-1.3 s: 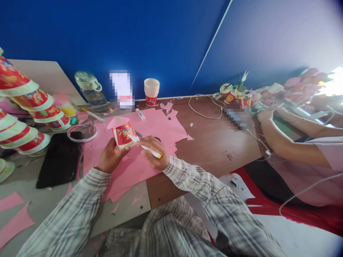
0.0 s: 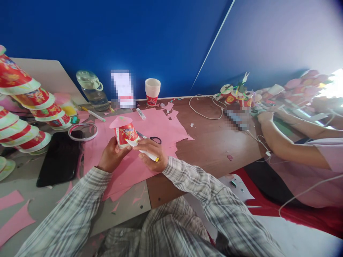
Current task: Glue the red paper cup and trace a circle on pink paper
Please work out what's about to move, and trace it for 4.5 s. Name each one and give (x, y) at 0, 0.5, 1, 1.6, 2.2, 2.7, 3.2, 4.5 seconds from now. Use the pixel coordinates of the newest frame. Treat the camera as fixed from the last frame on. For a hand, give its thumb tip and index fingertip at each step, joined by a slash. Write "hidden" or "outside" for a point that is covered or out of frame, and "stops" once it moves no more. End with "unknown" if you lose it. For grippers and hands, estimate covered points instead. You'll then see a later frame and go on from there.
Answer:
white pen with yellow end: (147, 152) (147, 152) (148, 152) (149, 151) (149, 150) (148, 152) (152, 141) (142, 152)
right hand: (141, 154)/(134, 149) (141, 152)/(134, 147) (143, 154)/(136, 150) (143, 152)/(137, 147) (143, 152)/(137, 146) (142, 154)/(136, 148) (148, 145)/(145, 134) (137, 160)/(133, 146)

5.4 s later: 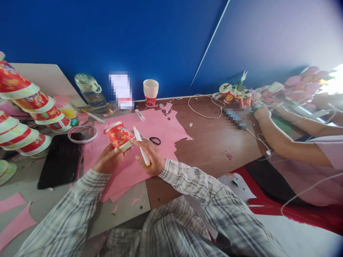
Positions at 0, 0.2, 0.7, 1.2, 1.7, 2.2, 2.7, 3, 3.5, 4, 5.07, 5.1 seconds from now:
white pen with yellow end: (142, 147) (140, 149) (139, 151) (146, 153) (146, 155) (147, 154) (147, 153) (147, 153) (148, 149) (152, 143) (154, 137) (154, 137)
right hand: (138, 157)/(134, 143) (137, 159)/(132, 146) (136, 160)/(131, 147) (140, 159)/(135, 152) (142, 157)/(137, 149) (142, 156)/(137, 149) (143, 155)/(137, 149) (143, 155)/(137, 149) (145, 154)/(142, 143) (146, 149)/(143, 138) (144, 149)/(147, 134) (143, 149)/(147, 134)

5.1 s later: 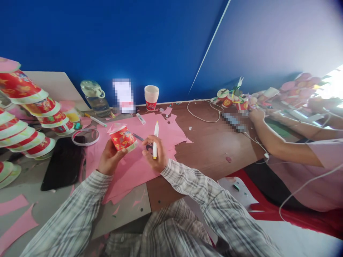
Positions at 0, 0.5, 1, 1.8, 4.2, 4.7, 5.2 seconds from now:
red paper cup with pink cone top: hidden (128, 145) (132, 141) (131, 135) hidden hidden outside
white pen with yellow end: (155, 140) (152, 135) (149, 124) (148, 125) (147, 141) stops
right hand: (145, 151)/(149, 136) (135, 153)/(148, 128) (132, 146)/(141, 121) (134, 135)/(142, 120) (135, 156)/(140, 137) stops

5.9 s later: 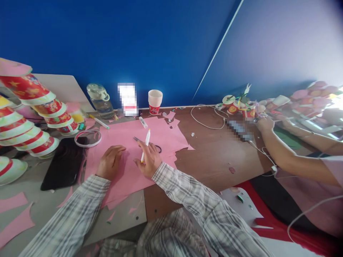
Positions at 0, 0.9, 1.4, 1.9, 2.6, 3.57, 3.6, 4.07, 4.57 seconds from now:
white pen with yellow end: (146, 146) (150, 135) (154, 131) (154, 133) (139, 143) (129, 152) (129, 151) (131, 149) (137, 145)
large pink paper sheets: (133, 154) (133, 154) (133, 154) (134, 154) (132, 157) (126, 160) stops
left hand: (121, 153)/(126, 149) (121, 155)/(126, 150) (130, 163)/(131, 152) (131, 170)/(125, 147) (125, 166)/(123, 148) (121, 161)/(120, 148) (122, 162)/(120, 148) (123, 164)/(121, 149) (124, 165)/(121, 150)
right hand: (136, 159)/(139, 141) (147, 149)/(144, 137) (153, 145)/(149, 135) (145, 149)/(148, 134) (137, 161)/(133, 148) (125, 178)/(123, 157) (125, 178)/(123, 157) (126, 176)/(126, 155) (137, 159)/(131, 151)

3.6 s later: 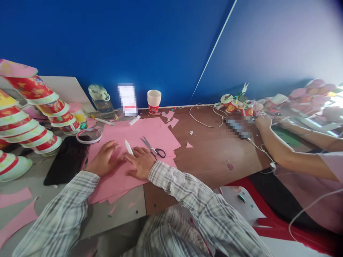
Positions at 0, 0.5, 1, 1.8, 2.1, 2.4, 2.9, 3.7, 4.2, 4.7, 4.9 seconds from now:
white pen with yellow end: (129, 148) (131, 147) (137, 142) (112, 123) (106, 119) (120, 122) stops
right hand: (125, 174)/(123, 154) (127, 172)/(126, 152) (137, 156)/(130, 148) unknown

